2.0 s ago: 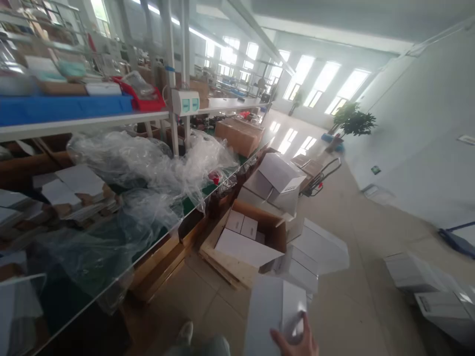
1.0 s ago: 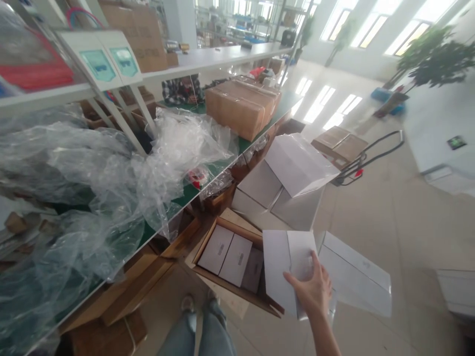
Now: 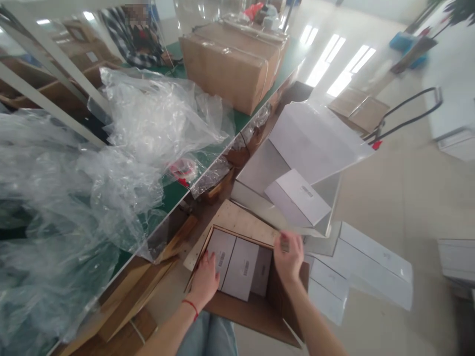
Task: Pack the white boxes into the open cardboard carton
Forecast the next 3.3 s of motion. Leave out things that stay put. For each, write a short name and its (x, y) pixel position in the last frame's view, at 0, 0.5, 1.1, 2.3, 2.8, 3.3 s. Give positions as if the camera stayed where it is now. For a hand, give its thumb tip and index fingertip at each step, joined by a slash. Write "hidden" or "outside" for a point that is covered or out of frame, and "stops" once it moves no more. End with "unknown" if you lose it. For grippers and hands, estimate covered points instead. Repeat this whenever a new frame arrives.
white box with barcode: (241, 268) (242, 265) (243, 265) (252, 270) (303, 255) (374, 235)
white box with barcode: (218, 256) (218, 257) (219, 256) (218, 257) (229, 265) (226, 249)
left hand: (215, 273)/(215, 255) (214, 274)/(213, 255) (221, 273)/(214, 250) (227, 262)/(209, 246) (227, 272)/(209, 247) (206, 257)/(203, 203)
right hand: (278, 236)/(279, 230) (228, 273)/(256, 268) (229, 272)/(258, 270) (246, 275)/(272, 266) unknown

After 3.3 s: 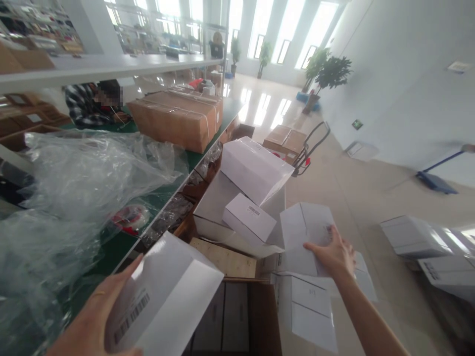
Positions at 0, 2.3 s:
right hand: (307, 239)/(333, 227) outside

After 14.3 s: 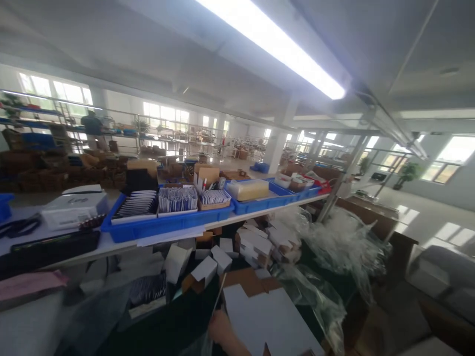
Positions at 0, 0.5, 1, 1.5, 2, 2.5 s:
clear plastic bag: (194, 345) outside hidden hidden hidden hidden

